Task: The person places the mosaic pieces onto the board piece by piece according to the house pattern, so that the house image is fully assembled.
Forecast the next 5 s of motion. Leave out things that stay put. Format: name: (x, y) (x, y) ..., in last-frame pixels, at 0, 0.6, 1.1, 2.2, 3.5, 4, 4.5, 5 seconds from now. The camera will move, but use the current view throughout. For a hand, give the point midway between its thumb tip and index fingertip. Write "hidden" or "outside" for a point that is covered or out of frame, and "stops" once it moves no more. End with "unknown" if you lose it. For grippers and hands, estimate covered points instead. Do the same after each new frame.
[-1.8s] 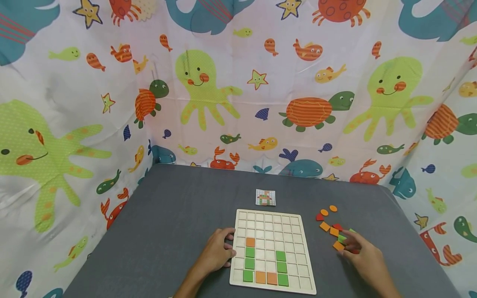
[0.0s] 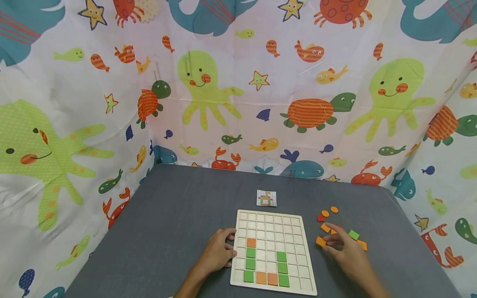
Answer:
orange square tile: (320, 242) (302, 241) (288, 241) (267, 245) (261, 244) stops
right hand: (324, 234) (305, 233) (290, 232) (270, 235) (284, 230) (315, 226) (331, 225) (335, 227)

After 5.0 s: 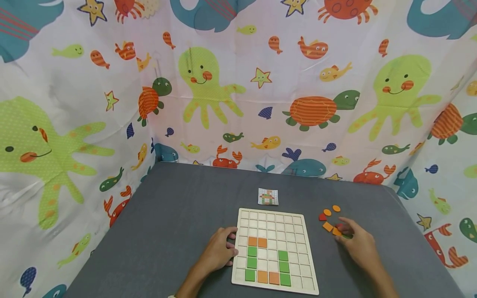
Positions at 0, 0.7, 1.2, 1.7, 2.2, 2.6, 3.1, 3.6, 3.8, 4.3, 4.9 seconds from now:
orange square tile: (337, 232) (335, 234) (325, 233) (308, 236) (292, 240) (283, 243) (276, 244) (273, 244) stops
right hand: (337, 226) (338, 227) (328, 225) (310, 227) (294, 230) (284, 232) (277, 233) (273, 233) (272, 233) (286, 227) (316, 219)

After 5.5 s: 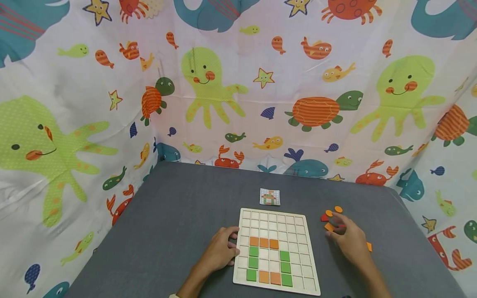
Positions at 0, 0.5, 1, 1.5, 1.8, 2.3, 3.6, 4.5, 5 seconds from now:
orange square tile: (329, 227) (328, 228) (329, 229) (324, 231) (317, 232) (302, 237) (284, 245) stops
right hand: (330, 222) (329, 222) (331, 223) (327, 224) (319, 225) (304, 228) (286, 236) (310, 232) (336, 234)

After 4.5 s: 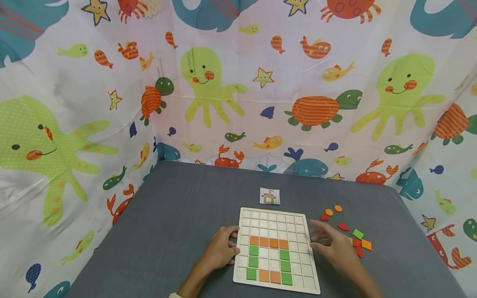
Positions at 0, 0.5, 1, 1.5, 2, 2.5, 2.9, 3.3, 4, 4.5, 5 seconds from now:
red quarter-circle tile: (359, 252) (359, 251) (358, 250) (358, 249) (358, 249) (352, 245) (337, 241) (318, 240) (299, 242) (294, 244) (292, 246)
right hand: (310, 231) (335, 233) (352, 237) (359, 242) (359, 243) (352, 237) (337, 233) (318, 232) (298, 233) (294, 235) (293, 235)

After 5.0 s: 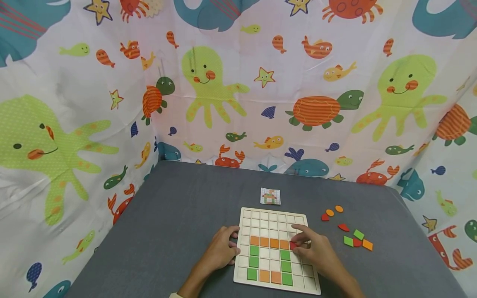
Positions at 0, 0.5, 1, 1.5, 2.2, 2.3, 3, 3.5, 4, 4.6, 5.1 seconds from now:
red quarter-circle tile: (344, 228) (344, 228) (344, 228) (344, 228) (342, 228) (341, 228) (341, 230) (335, 229) (315, 229) (288, 233) (269, 235)
right hand: (293, 235) (311, 231) (335, 225) (343, 225) (343, 224) (343, 224) (339, 224) (334, 222) (313, 220) (287, 224) (267, 226)

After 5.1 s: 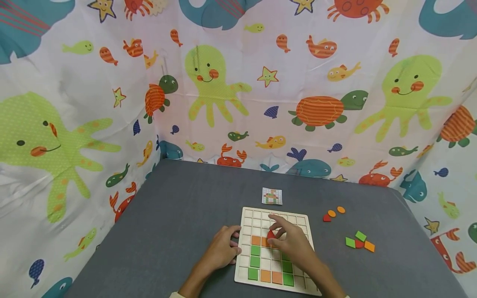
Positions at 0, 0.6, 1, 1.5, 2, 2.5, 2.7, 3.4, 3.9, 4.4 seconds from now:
red quarter-circle tile: (271, 235) (254, 239) (249, 238) stops
right hand: (269, 226) (252, 230) (247, 229) (246, 232) (246, 232) (249, 231) (255, 229) (291, 215) (313, 213) (321, 216)

